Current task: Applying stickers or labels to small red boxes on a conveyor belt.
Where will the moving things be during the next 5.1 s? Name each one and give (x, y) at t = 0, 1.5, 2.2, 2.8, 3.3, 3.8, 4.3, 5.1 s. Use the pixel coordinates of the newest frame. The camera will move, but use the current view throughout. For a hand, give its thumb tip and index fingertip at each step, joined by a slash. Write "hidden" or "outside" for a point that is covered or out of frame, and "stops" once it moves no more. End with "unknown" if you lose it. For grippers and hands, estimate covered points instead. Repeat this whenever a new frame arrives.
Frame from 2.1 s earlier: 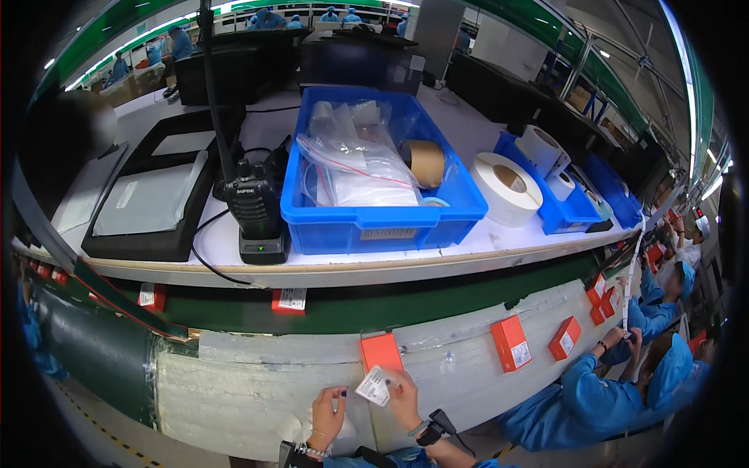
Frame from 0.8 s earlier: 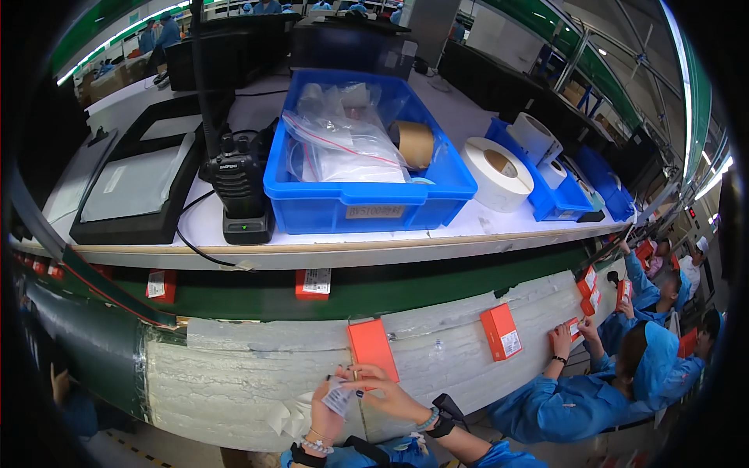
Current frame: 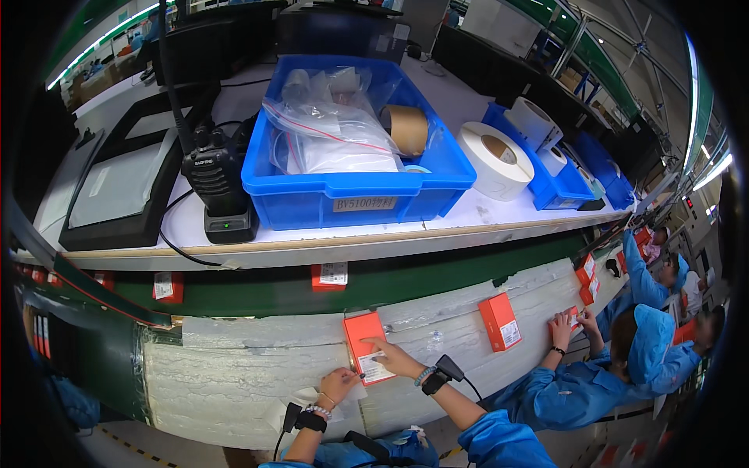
small red box: (329, 276) (364, 279) (381, 282) (392, 287) (393, 295) (367, 361) stops
white barcode label: (376, 367) (488, 331) stops
white barcode label: (334, 274) hidden (389, 270) hidden hidden (382, 357) (337, 352) (362, 387)
left hand: (360, 377)/(353, 377) (311, 396)/(303, 385) (326, 397)/(325, 389) (316, 402)/(315, 399) (317, 396)/(316, 393) (331, 380)/(331, 374) (322, 357)/(316, 350) (356, 383)/(355, 378)
right hand: (376, 359)/(363, 340) (354, 290)/(373, 274) (361, 297)/(392, 283) (378, 284)/(406, 270) (381, 291)/(411, 271) (373, 363)/(377, 351) (364, 340)/(369, 328) (361, 381)/(344, 362)

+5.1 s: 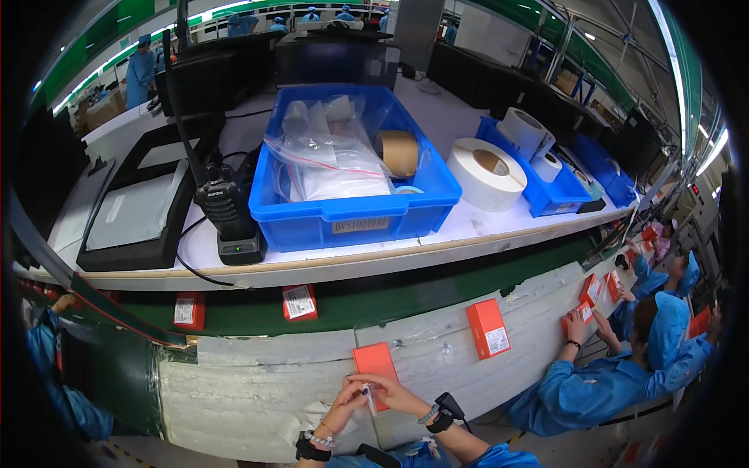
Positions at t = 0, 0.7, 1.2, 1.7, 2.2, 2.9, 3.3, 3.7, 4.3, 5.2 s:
white barcode label: (370, 398) (383, 395) (383, 394) (376, 390) (390, 391) (392, 391) (391, 395) (385, 400) (391, 391) (392, 393)
left hand: (366, 396)/(365, 391) (363, 405)/(358, 404) (370, 407)/(362, 406) (356, 415)/(346, 392) (350, 417)/(344, 395) (390, 412)/(380, 377) (392, 412)/(382, 375) (392, 410)/(383, 373) (381, 414)/(364, 377) (380, 406)/(365, 384)
right hand: (371, 394)/(354, 376) (386, 388)/(371, 371) (385, 388)/(373, 371) (365, 397)/(368, 372) (404, 374)/(412, 351) (400, 405)/(402, 373) (397, 392)/(401, 378) (400, 408)/(394, 397) (398, 393)/(402, 380) (397, 393)/(401, 381)

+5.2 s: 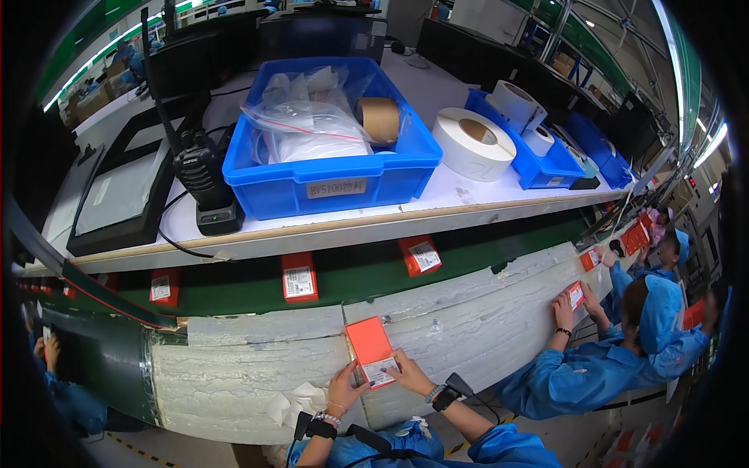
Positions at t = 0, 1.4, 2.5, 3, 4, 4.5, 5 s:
small red box: (372, 352) (573, 295) stops
small red box: (298, 278) (343, 277) (294, 343) stops
small red box: (419, 255) (419, 255) (388, 332) stops
white barcode label: (382, 371) (533, 304) (533, 304) hidden hidden hidden hidden
white barcode label: (425, 256) hidden (399, 333) (399, 377) (395, 353) stops
left hand: (370, 385)/(354, 361) (346, 307)/(320, 283) (314, 376)/(288, 361) (370, 372)/(369, 369) (367, 363)/(366, 364) (371, 370)/(369, 368) (370, 369)/(367, 367)
right hand: (386, 370)/(390, 358) (448, 282)/(467, 258) (390, 351)/(405, 337) (395, 362)/(384, 350) (399, 349)/(387, 329) (395, 350)/(387, 330) (392, 349)/(384, 329)

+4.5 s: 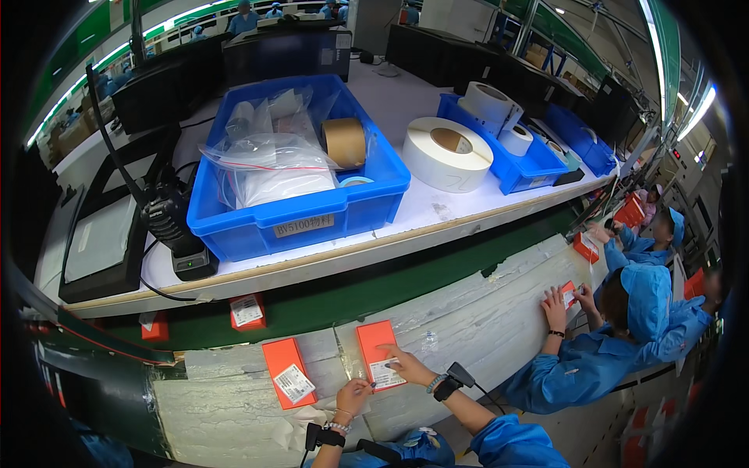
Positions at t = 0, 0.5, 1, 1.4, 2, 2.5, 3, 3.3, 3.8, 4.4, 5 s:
small red box: (380, 355) (380, 355) (408, 336) (564, 295) stops
small red box: (247, 311) (247, 311) (247, 311) (247, 311) (308, 316) (348, 372) (360, 366) stops
white barcode label: (387, 373) (386, 372) (463, 346) (516, 320) (516, 320) (516, 320) hidden hidden hidden hidden hidden
white barcode label: (246, 310) (246, 310) (246, 310) (246, 310) (311, 321) (337, 383) (349, 376) (349, 376) (349, 376) (350, 374) (386, 375)
crumpled white backing paper: (300, 426) (300, 426) (300, 426) (267, 435) (263, 438) (278, 446) (277, 446) outside outside hidden hidden
left hand: (370, 387)/(368, 385) (369, 386)/(366, 384) (350, 419)/(344, 404) (337, 424)/(327, 409) (331, 423)/(329, 412) (308, 434)/(302, 429) (300, 442)/(286, 435) outside outside (297, 430)/(283, 422) (352, 377)/(349, 367)
right hand: (391, 366)/(380, 347) (388, 365)/(378, 346) (400, 353)/(409, 328) (323, 327)/(330, 302) (335, 346)/(344, 315) (351, 423)/(355, 387) (296, 441)/(292, 422) outside outside/(291, 455) (364, 370)/(385, 348) (393, 373)/(390, 361)

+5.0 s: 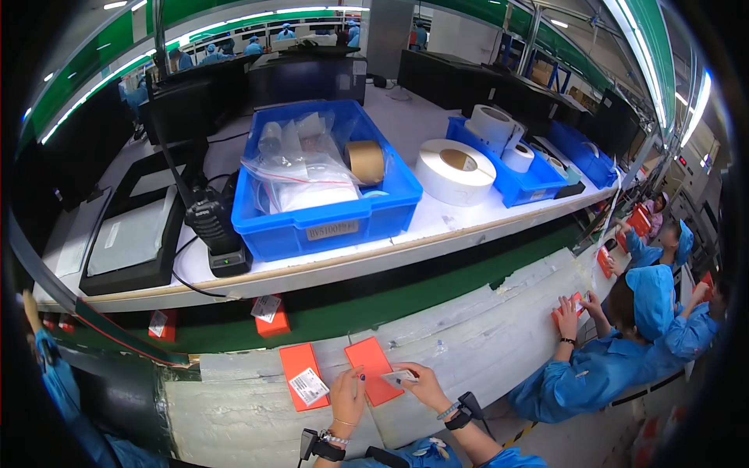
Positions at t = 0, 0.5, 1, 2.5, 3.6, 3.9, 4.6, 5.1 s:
small red box: (373, 370) (373, 370) (373, 370) (361, 368) (568, 317) stops
small red box: (270, 316) (270, 316) (270, 316) (270, 316) (361, 322) (363, 380) stops
white barcode label: (398, 378) (394, 407) (389, 379) (373, 383) hidden hidden hidden hidden
white barcode label: (266, 308) (266, 308) (266, 308) (266, 308) (360, 322) (365, 374) (336, 404) (366, 399)
left hand: (365, 381)/(362, 372) (378, 403)/(378, 396) (341, 391)/(346, 390) (362, 419)/(357, 417) (292, 467)/outside (320, 414)/(323, 410) (339, 401)/(342, 394) (356, 414)/(355, 415)
right hand: (404, 378)/(402, 366) (393, 398)/(374, 388) (398, 376)/(385, 362) (361, 383)/(365, 357) (360, 351)/(371, 319) (375, 390)/(381, 369) (354, 406)/(338, 395) (374, 390)/(357, 376)

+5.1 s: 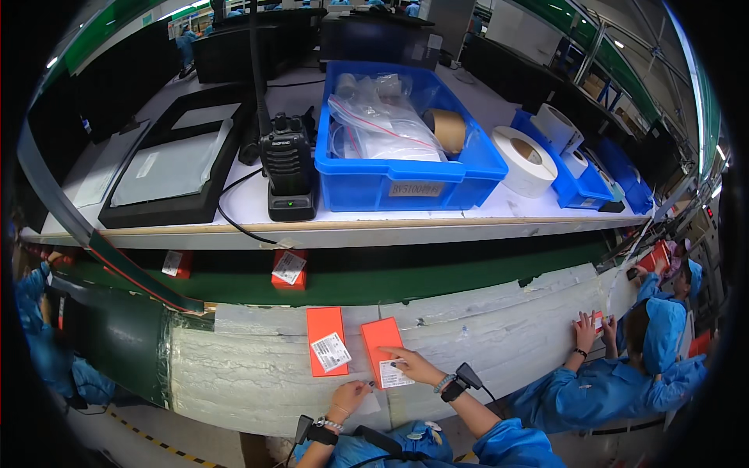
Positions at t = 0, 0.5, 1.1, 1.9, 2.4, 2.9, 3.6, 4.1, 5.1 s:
small red box: (385, 351) (385, 351) (387, 346) (526, 324) stops
small red box: (289, 269) (289, 269) (289, 269) (335, 271) (385, 339) stops
white barcode label: (394, 372) (390, 373) (385, 366) (535, 336) (535, 336) (535, 336) hidden hidden hidden
white barcode label: (289, 267) (289, 267) (289, 267) (344, 314) (383, 343) (385, 395) (395, 350) (382, 358) (385, 355)
left hand: (370, 386)/(367, 388) (379, 385)/(371, 386) (318, 412)/(315, 414) (291, 436)/(300, 444) (333, 394)/(340, 393) (364, 379)/(365, 374) (319, 388)/(325, 391) (270, 455)/(269, 458) (325, 356)/(309, 341)
right hand: (395, 365)/(382, 348) (391, 364)/(379, 347) (376, 367)/(383, 341) (331, 285)/(347, 273) (388, 367)/(399, 342) (381, 378)/(366, 362) (400, 347)/(389, 334) (398, 352)/(385, 334) (390, 354)/(380, 338)

